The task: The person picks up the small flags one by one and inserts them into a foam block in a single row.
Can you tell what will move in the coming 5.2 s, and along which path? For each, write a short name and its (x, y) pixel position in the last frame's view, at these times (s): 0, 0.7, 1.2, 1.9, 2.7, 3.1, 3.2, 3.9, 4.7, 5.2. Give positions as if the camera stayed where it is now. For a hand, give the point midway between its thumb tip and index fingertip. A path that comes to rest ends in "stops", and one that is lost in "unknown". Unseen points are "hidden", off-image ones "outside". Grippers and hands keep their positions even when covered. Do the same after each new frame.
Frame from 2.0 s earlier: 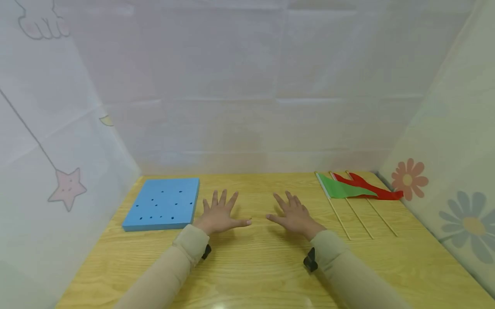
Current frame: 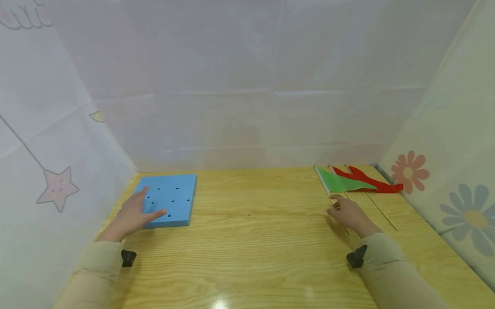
blue foam block with holes: (164, 200) (164, 200) (164, 200) (160, 201) (161, 200) (162, 200) (166, 200) (194, 200) (214, 202) (228, 199)
green flag on a stick: (335, 183) (335, 183) (335, 183) (334, 182) (330, 180) (332, 177) (332, 177) (329, 176) (324, 152) (334, 143)
left hand: (160, 200) (141, 205) (139, 210) (135, 217) (137, 214) (140, 214) (144, 214) (173, 214) (193, 214) (210, 210)
right hand: (336, 205) (351, 211) (353, 215) (352, 220) stops

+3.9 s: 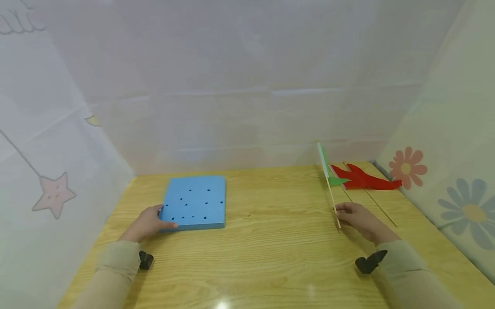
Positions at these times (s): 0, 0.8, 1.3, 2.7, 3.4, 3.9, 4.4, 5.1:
blue foam block with holes: (194, 202) (214, 203) (229, 201) (254, 199) stops
green flag on a stick: (329, 174) (323, 151) (333, 141) (318, 140) (310, 147) (306, 151) (297, 151) (311, 153)
left hand: (173, 217) (193, 216) (210, 212) (238, 211) stops
right hand: (343, 213) (325, 199) (324, 190) (296, 183) (292, 188) (291, 191) (290, 193) (295, 192)

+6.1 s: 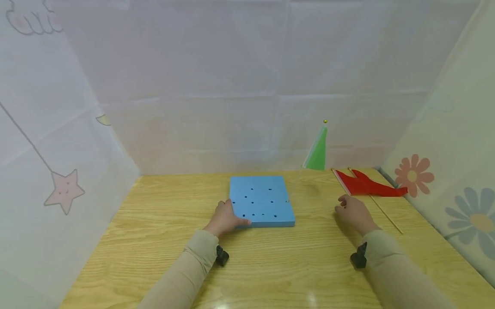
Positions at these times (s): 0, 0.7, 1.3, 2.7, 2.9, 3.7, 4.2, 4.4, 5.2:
red flag on a stick: (353, 185) (353, 185) (353, 185) hidden hidden (348, 170) (346, 148) (342, 143) (300, 138)
right hand: (345, 206) (370, 210) (376, 214) unknown

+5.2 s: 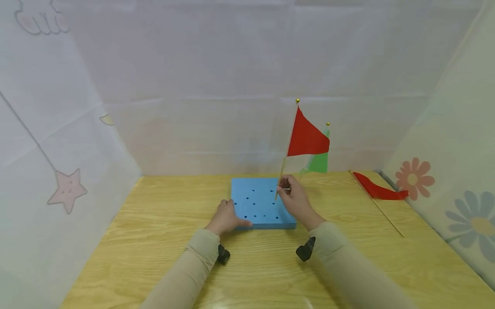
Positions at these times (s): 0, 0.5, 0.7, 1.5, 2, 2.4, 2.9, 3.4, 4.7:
red flag on a stick: (303, 140) (296, 147) (297, 149) (297, 153) (297, 158) (300, 159) (303, 162) stops
right hand: (284, 187) (280, 191) (280, 191) (280, 194) (280, 197) (280, 198) (283, 199) (298, 200) (354, 203)

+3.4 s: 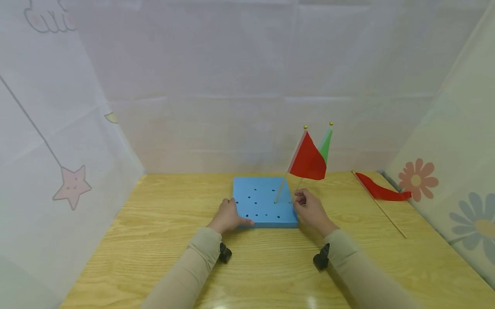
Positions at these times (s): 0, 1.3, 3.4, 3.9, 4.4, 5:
red flag on a stick: (376, 190) (376, 190) hidden hidden (375, 188) (357, 175)
right hand: (301, 200) (357, 203) unknown

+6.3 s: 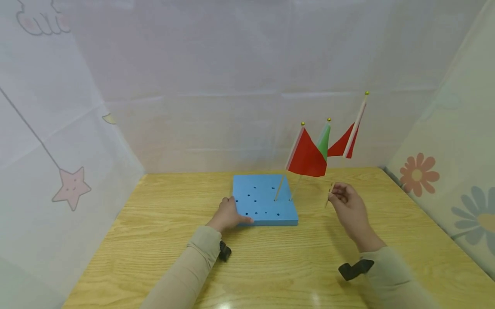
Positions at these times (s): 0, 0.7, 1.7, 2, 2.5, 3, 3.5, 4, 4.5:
red flag on a stick: (346, 144) (329, 140) (289, 138) (286, 140) (277, 147) (273, 151) (272, 154) stops
right hand: (338, 191) (315, 189) (275, 187) (273, 187) (265, 189) (262, 191) (262, 194) stops

